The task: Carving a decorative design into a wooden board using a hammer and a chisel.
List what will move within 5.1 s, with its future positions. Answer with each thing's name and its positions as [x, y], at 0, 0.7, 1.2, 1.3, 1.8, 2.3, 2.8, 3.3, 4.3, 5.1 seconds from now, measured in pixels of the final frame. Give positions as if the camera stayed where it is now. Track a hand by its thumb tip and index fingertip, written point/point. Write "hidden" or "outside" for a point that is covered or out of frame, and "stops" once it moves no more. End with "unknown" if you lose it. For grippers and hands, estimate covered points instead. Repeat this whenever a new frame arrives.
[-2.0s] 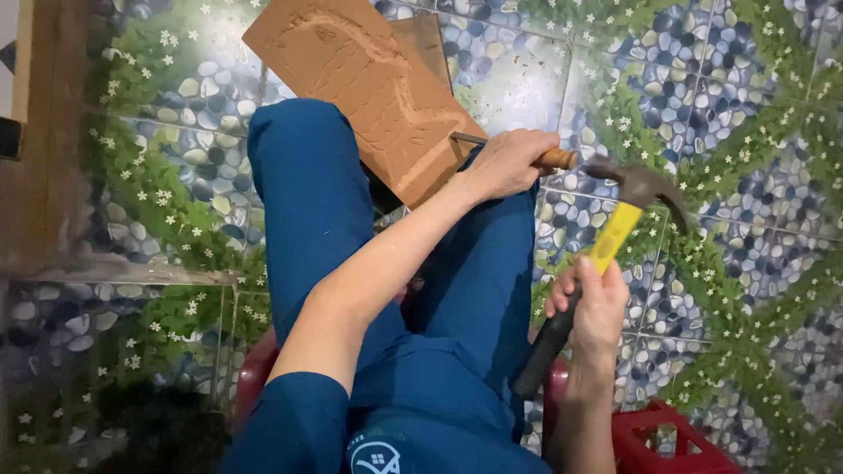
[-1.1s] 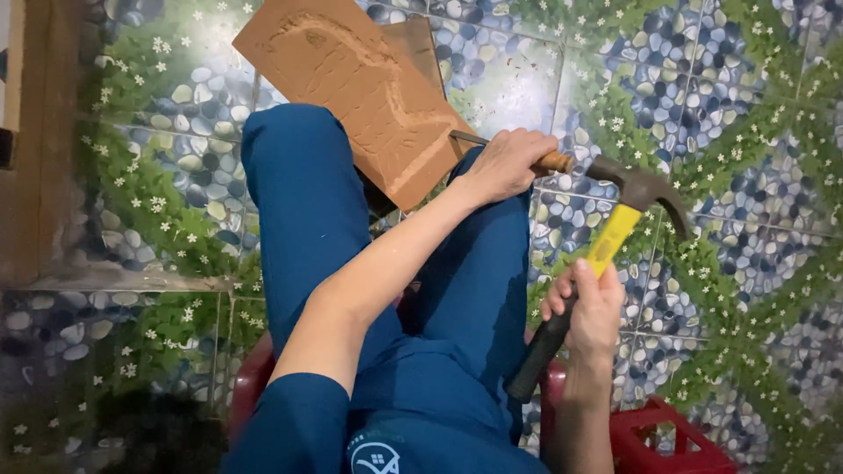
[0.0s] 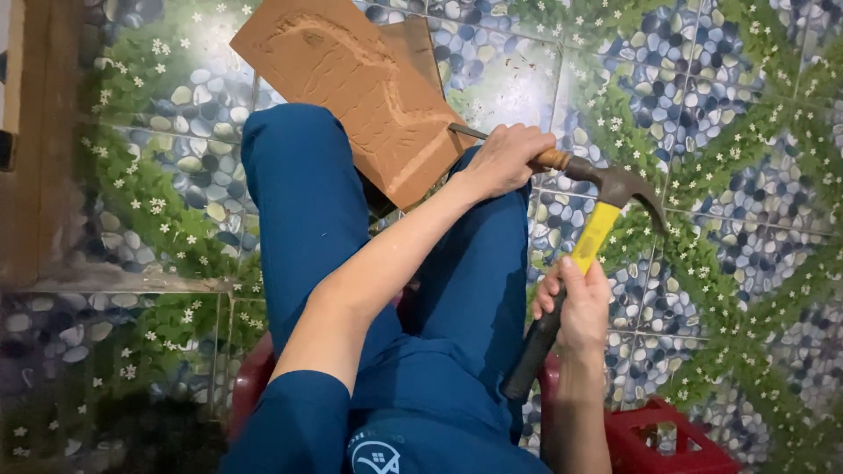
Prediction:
claw hammer with yellow and black handle: [581, 257] [597, 258] [582, 258] [589, 259] [591, 259] [577, 256] [563, 258] stops
chisel with wooden handle: [511, 146] [513, 146] [510, 146] [510, 146] [508, 147] [478, 214] [413, 234] [411, 235] [450, 230] [434, 236]
left hand: [543, 161]/[556, 148] [545, 160]/[560, 148] [544, 160]/[556, 150] [542, 158]/[558, 148] [544, 162]/[557, 147] [494, 223]/[497, 166] [440, 231]/[404, 180] [438, 237]/[395, 189] [477, 236]/[478, 218] [458, 233]/[461, 178]
right hand: [567, 258]/[563, 264] [581, 259]/[577, 260] [567, 260]/[563, 264] [573, 260]/[568, 263] [576, 259]/[572, 264] [568, 253]/[558, 258] [550, 252]/[545, 255] [558, 249]/[555, 256] stops

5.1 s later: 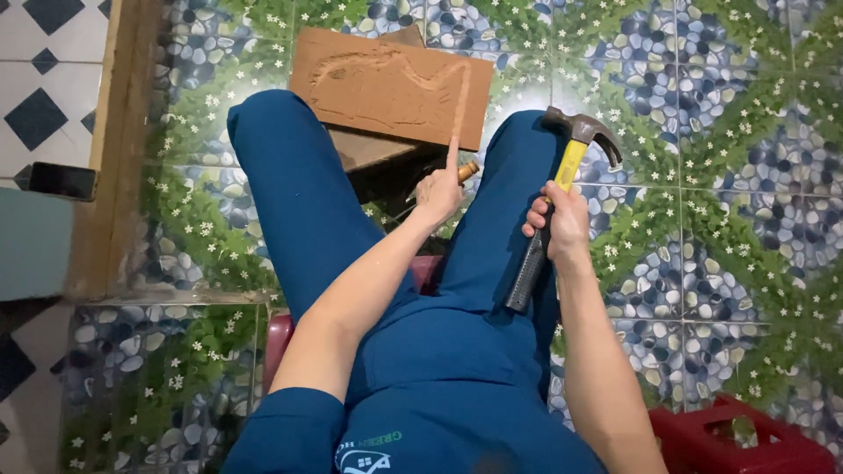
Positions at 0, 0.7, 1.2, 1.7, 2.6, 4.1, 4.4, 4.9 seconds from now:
chisel with wooden handle: [437, 194] [436, 192] [436, 194] [423, 119] [403, 112] [421, 120] [447, 118] [450, 146]
left hand: [459, 189]/[455, 136] [457, 190]/[452, 137] [459, 190]/[453, 138] [447, 115]/[434, 85] [441, 107]/[402, 67] [460, 118]/[411, 71] [486, 112]/[445, 73] [491, 137]/[463, 87]

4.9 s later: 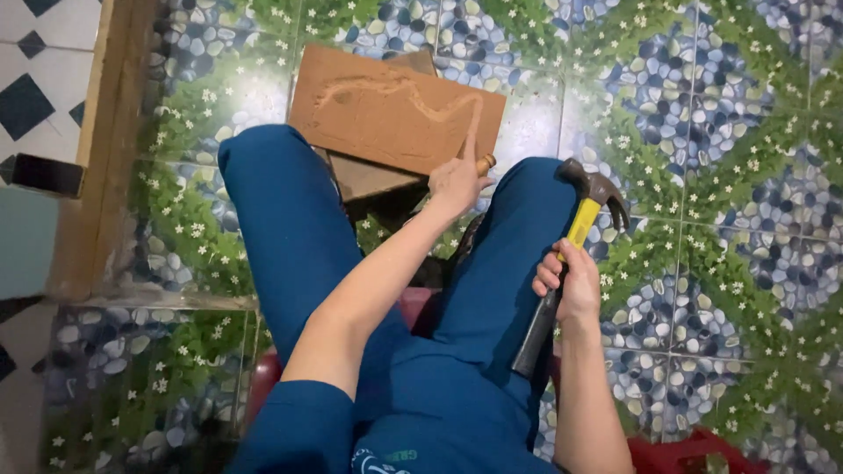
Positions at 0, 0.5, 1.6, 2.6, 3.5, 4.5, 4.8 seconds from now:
chisel with wooden handle: [456, 186] [439, 234] [431, 231] [363, 106] [456, 225] [298, 75] [288, 108]
left hand: [499, 181]/[474, 126] [475, 236]/[454, 221] [465, 239]/[447, 229] [387, 99]/[331, 82] [486, 218]/[476, 225] [322, 71]/[314, 70] [320, 112]/[310, 98]

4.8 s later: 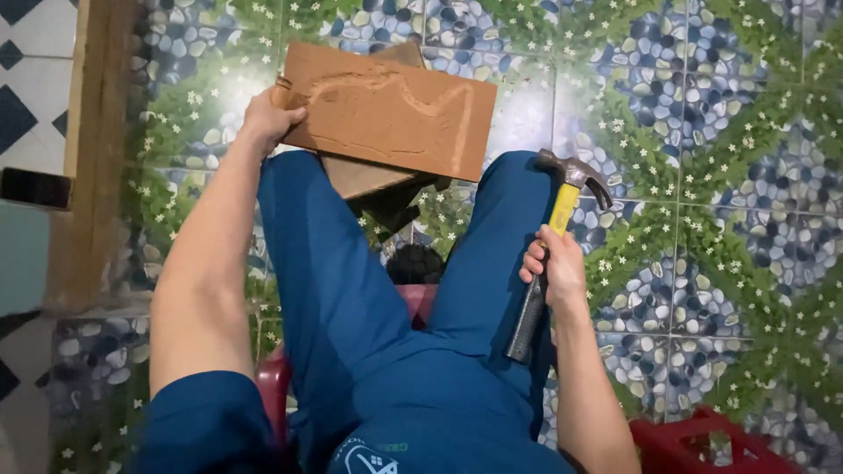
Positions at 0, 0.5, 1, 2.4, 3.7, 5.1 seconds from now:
chisel with wooden handle: [274, 111] [263, 121] [262, 129] [397, 184] [380, 160] [419, 232]
carved brown wooden board: [386, 111] [379, 120] [378, 124] [367, 123] stops
left hand: [306, 112]/[296, 98] [305, 123]/[282, 106] [301, 129]/[279, 109] [432, 178]/[418, 149] [421, 146]/[404, 115] [455, 236]/[436, 180]

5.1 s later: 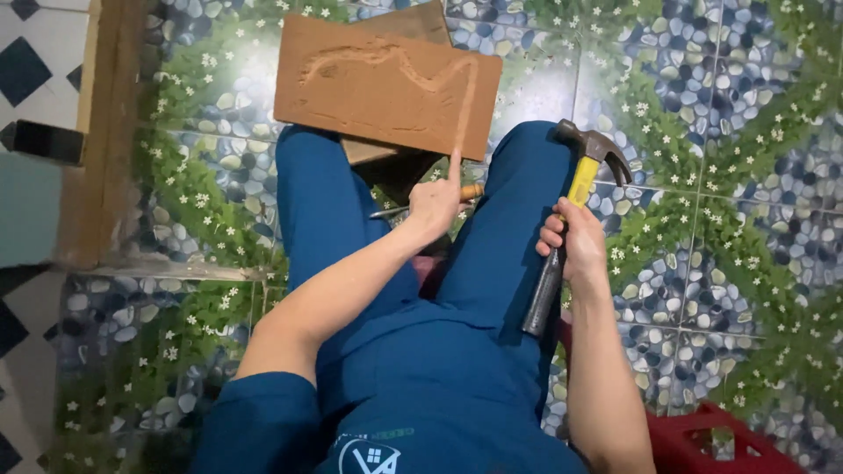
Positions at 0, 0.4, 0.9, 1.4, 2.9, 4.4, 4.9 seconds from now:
claw hammer with yellow and black handle: [574, 205] [573, 206] [569, 209] [572, 207] [612, 240] [623, 241] [634, 241]
chisel with wooden handle: [432, 203] [423, 187] [346, 93] [450, 180] [520, 163] [527, 149] [529, 152]
left hand: [469, 209]/[453, 150] [459, 187]/[443, 145] [370, 84]/[313, 58] [486, 186]/[480, 168] [538, 166]/[548, 174] [552, 148]/[561, 148] [549, 152]/[564, 153]
right hand: [560, 199]/[558, 208] [560, 200]/[558, 209] [558, 203]/[556, 214] [559, 201]/[555, 211] [601, 235]/[595, 241] [612, 236]/[609, 243] [620, 236]/[616, 243]

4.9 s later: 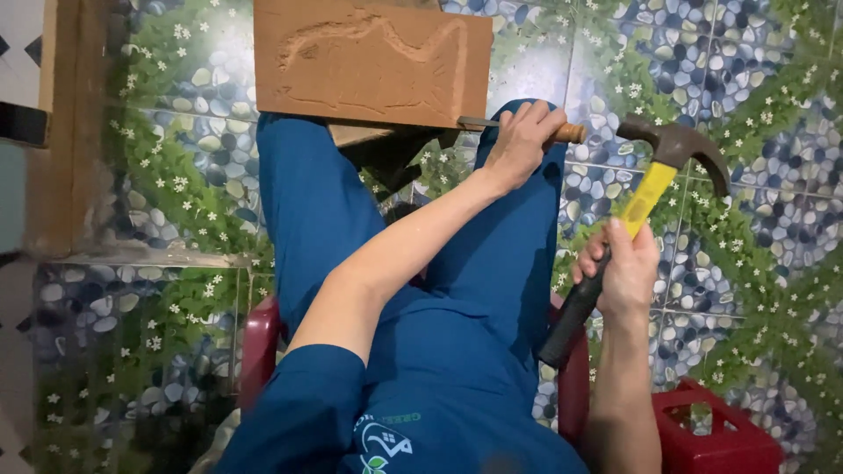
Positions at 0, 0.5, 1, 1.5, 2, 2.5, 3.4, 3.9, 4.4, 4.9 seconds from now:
claw hammer with yellow and black handle: [630, 222] [602, 224] [604, 224] [613, 223] [603, 214] [561, 198] [544, 154] stops
chisel with wooden handle: [523, 129] [520, 125] [521, 121] [526, 108] [520, 106] [435, 132] [396, 105] [398, 105] [405, 109] [431, 93]
left hand: [544, 129]/[559, 130] [542, 128]/[555, 128] [534, 131]/[559, 118] [543, 112]/[565, 106] [539, 114]/[555, 108] [485, 136]/[454, 75] [439, 94]/[397, 44] [444, 91]/[396, 42] [454, 99]/[418, 49] [475, 81]/[432, 31]
right hand: [616, 218]/[612, 225] [586, 222]/[584, 230] [590, 219]/[587, 227] [600, 214]/[596, 222] [588, 212]/[582, 222] [547, 196]/[543, 203] [531, 153]/[527, 161] [534, 152]/[529, 160] stops

